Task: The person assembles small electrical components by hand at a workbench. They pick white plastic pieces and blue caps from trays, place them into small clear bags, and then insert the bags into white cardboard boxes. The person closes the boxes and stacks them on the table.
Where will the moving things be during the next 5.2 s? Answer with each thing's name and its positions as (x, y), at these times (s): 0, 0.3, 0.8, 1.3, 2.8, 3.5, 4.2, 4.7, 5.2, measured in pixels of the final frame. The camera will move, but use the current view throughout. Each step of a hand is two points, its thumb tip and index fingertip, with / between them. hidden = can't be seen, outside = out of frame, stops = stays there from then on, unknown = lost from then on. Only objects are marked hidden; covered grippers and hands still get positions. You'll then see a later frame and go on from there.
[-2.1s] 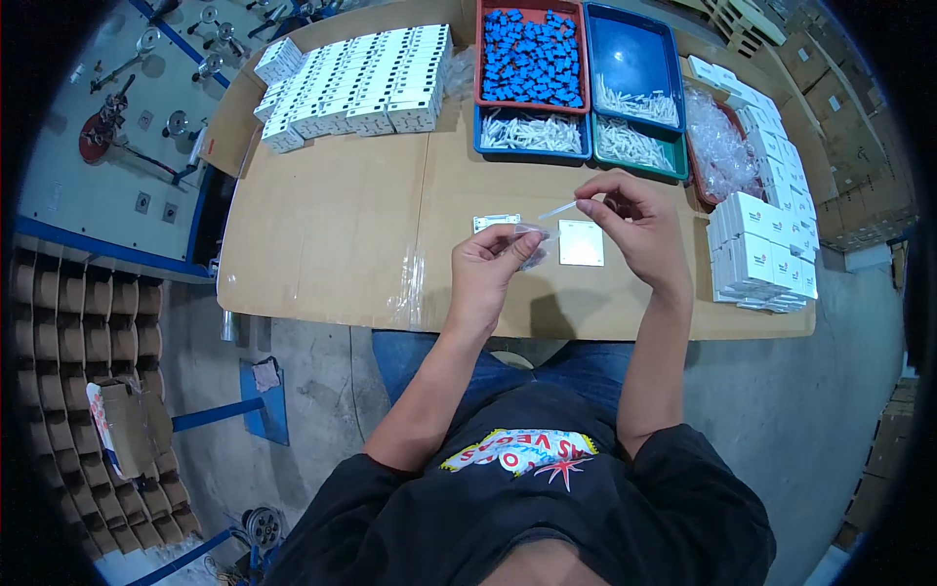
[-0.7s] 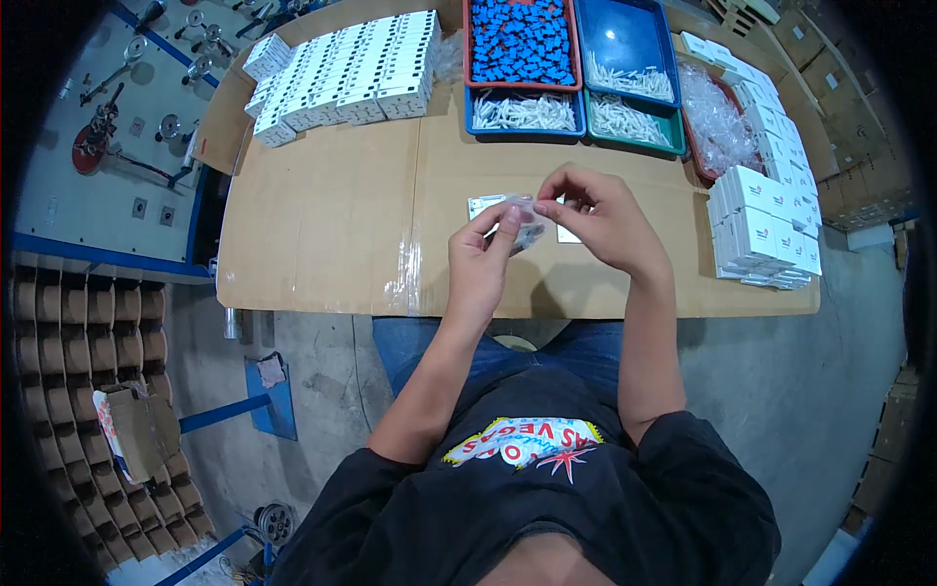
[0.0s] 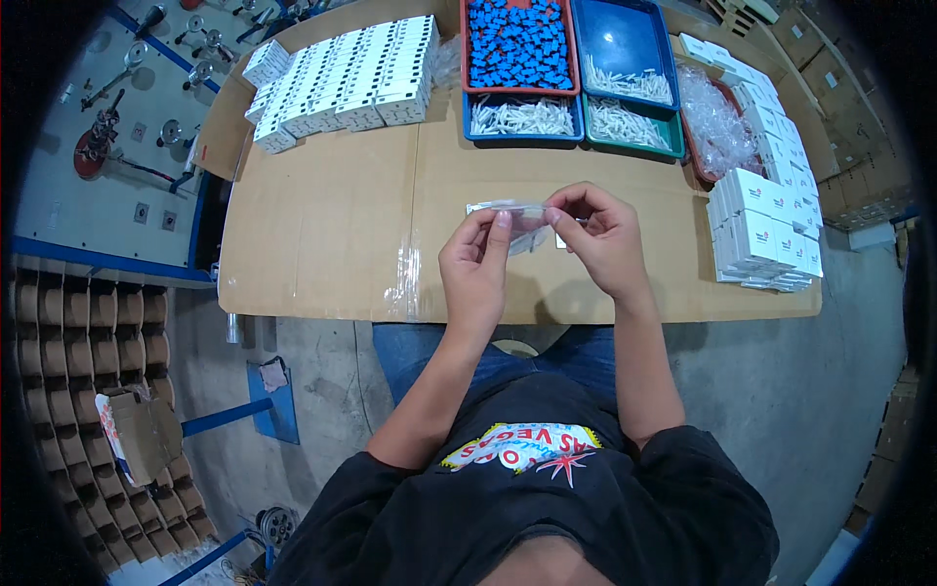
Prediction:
small clear plastic bag: (523, 227) (526, 226) (525, 228) (524, 229) (526, 239) (509, 222) (513, 257) (494, 230) (498, 228)
left hand: (502, 215)/(516, 209) (508, 216)/(520, 211) (505, 214)/(519, 211) (505, 217)/(517, 213) (515, 224)/(515, 216) (482, 205)/(504, 198) (508, 266)/(510, 250) (488, 236)/(485, 224) (491, 232)/(484, 225)
right hand: (547, 216)/(546, 209) (547, 212)/(545, 206) (546, 214)/(544, 207) (543, 214)/(544, 208) (535, 223)/(535, 220) (537, 219)/(532, 214) (529, 256)/(525, 245) (513, 228)/(507, 225) (511, 227)/(507, 219)

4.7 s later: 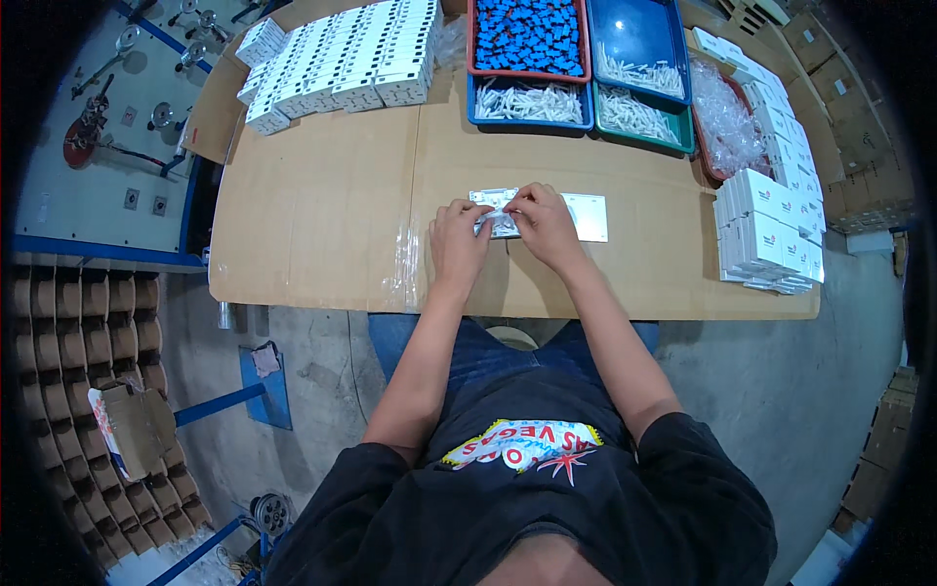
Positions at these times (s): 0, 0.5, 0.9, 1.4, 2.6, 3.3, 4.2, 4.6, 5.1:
left hand: (490, 224)/(488, 211) (494, 220)/(487, 213) (494, 220)/(487, 218) (505, 225)/(495, 216) (504, 225)/(499, 219) (509, 225)/(501, 219) (507, 215)/(501, 211) stops

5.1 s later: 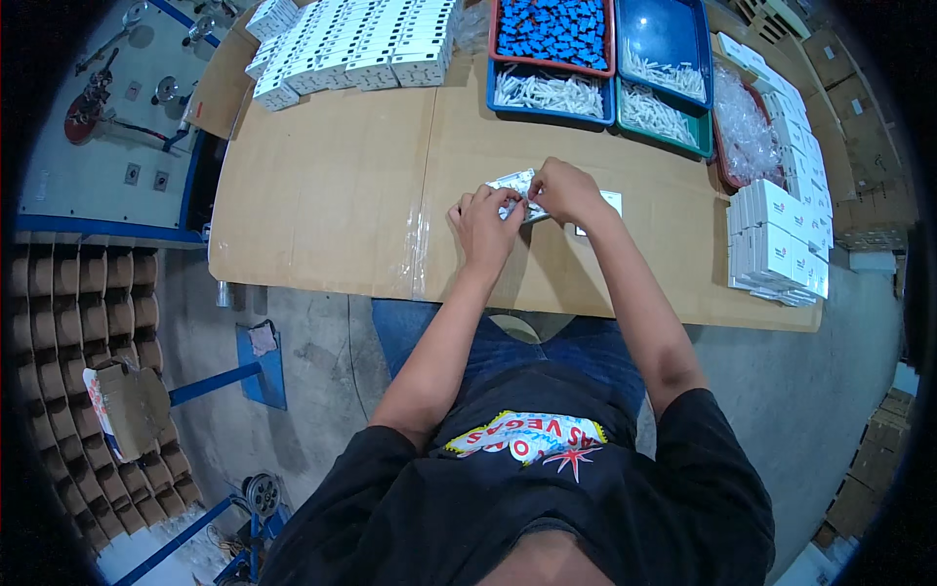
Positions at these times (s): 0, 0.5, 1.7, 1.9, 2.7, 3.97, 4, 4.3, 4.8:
small blue plastic connector: hidden hidden hidden hidden outside (560, 2) (563, 5) (596, 42) (587, 121)
left hand: (521, 206)/(514, 199) (522, 205)/(516, 199) (517, 229)/(476, 169) (517, 228)/(474, 172) (521, 221)/(476, 176) stops
right hand: (541, 202)/(536, 199) (538, 202)/(536, 199) (561, 194)/(553, 187) (571, 185)/(565, 178) outside outside outside (629, 22)/(597, 21) (631, 112)/(586, 100)

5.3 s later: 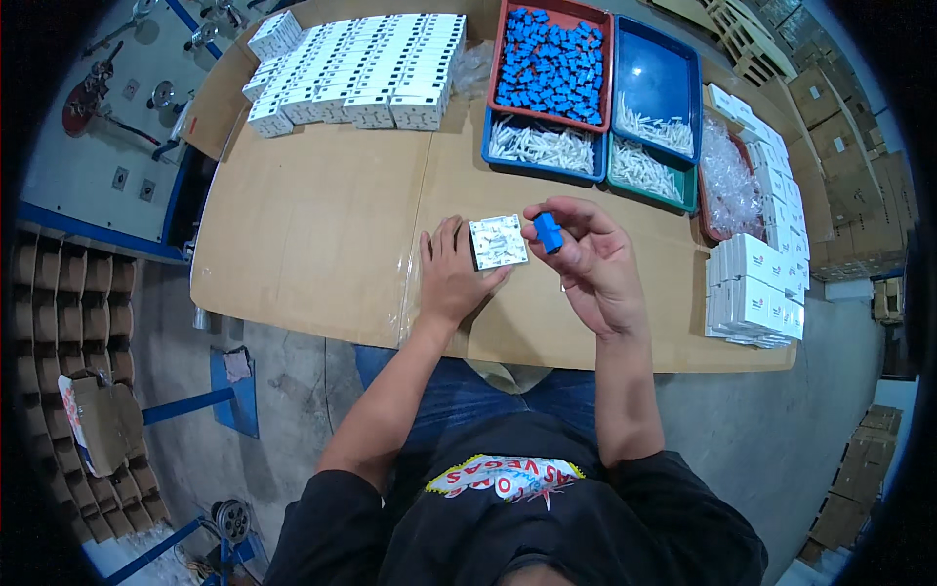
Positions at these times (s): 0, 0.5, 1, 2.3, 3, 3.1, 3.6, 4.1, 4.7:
small clear plastic bag: (498, 245) (498, 245) (498, 245) (498, 245) (498, 258) (498, 260) (498, 273) (502, 278) hidden
white square box base: (498, 242) (498, 242) (498, 242) (498, 242) (487, 254) (489, 258) (499, 272) (503, 277) (526, 295)
white square lid with logo: (584, 270) (584, 270) (584, 270) (584, 270) (587, 285) (596, 284) (614, 290) (601, 298) (551, 308)
small blue plastic connector: (548, 231) (519, 222) (488, 225) (478, 227) (477, 228) (493, 235) (523, 251) (525, 257) hidden
left hand: (505, 269)/(470, 224) (508, 270)/(468, 225) (509, 270)/(467, 224) (505, 268)/(466, 223) (489, 267)/(476, 225) (475, 263)/(487, 231) (460, 263)/(509, 230) (472, 255)/(515, 237) (511, 271)/(542, 271)
right hand: (565, 250)/(548, 203) (530, 231)/(519, 201) (491, 235)/(490, 219) (534, 266)/(544, 239) (607, 268)/(610, 263) (619, 266)/(620, 259) (622, 283)/(613, 270) (636, 276)/(594, 252) (523, 334)/(546, 279)

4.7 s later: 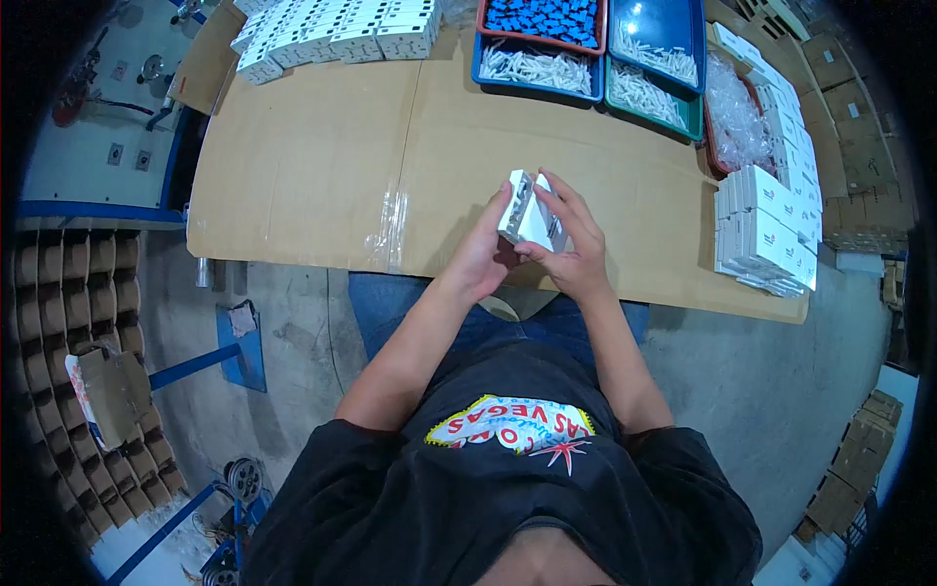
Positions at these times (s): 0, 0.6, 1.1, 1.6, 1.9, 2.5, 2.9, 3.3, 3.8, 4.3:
white square box base: (518, 208) (520, 208) (520, 211) (512, 222) (509, 224) (516, 217) (520, 221) (521, 221) (512, 224) (510, 234)
white square lid with logo: (543, 217) (537, 214) (534, 215) (529, 219) (528, 223) (546, 181) (526, 184) (520, 189) (515, 204) (511, 214)
left hand: (502, 182)/(536, 186) (507, 186)/(540, 194) (508, 189)/(539, 198) (489, 181)/(536, 200) (482, 184)/(537, 199) (475, 187)/(541, 198) (483, 189)/(540, 198) (488, 192)/(537, 196) (483, 193)/(532, 197) (489, 201)/(532, 210)
right hand: (516, 247)/(539, 189) (511, 249)/(529, 191) (510, 249)/(525, 192) (517, 257)/(526, 186) (514, 267)/(525, 197) (559, 161)/(528, 161) (530, 175)/(505, 173) (525, 182)/(501, 183) (515, 210)/(499, 191) (513, 221)/(501, 197)

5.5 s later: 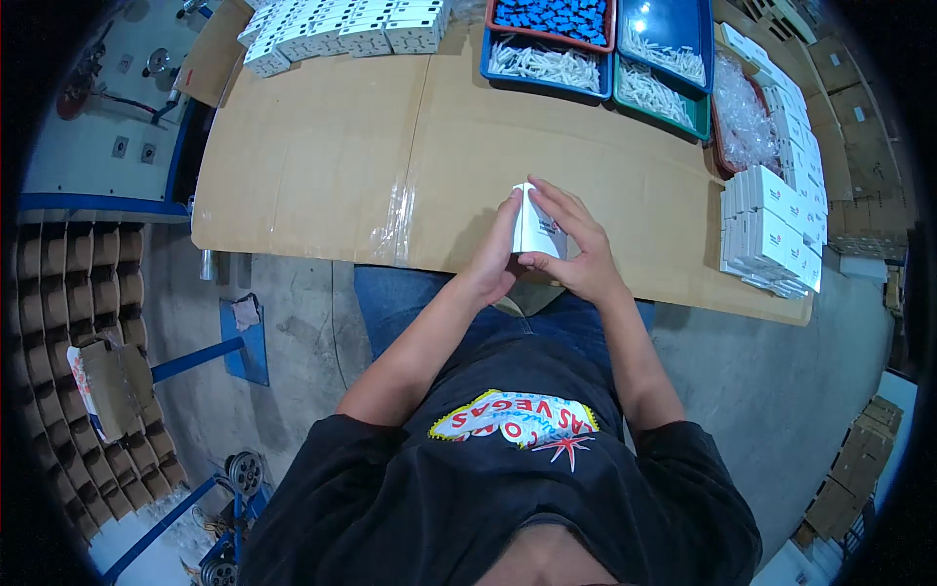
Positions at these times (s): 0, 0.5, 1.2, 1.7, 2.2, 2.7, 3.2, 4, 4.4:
white square box base: (521, 221) (529, 224) (546, 214) (527, 207) (559, 215) (555, 211) (556, 206) (570, 210) (565, 177)
white square lid with logo: (543, 224) (541, 231) (545, 233) (529, 207) (552, 230) (551, 226) (551, 226) (570, 213) (566, 180)
left hand: (514, 190)/(548, 202) (525, 207)/(548, 213) (538, 221)/(546, 200) (517, 198)/(522, 175) (552, 229)/(550, 195) (538, 227)/(541, 198) (530, 204)/(538, 190) (507, 206)/(524, 215) (518, 217)/(530, 229)
right hand: (523, 262)/(530, 195) (519, 273)/(530, 196) (562, 221)/(567, 209) (545, 232)/(553, 208) (556, 235)/(568, 202) (555, 237)/(565, 208) (559, 216)/(573, 194) (584, 208)/(588, 194) (584, 179)/(579, 168)

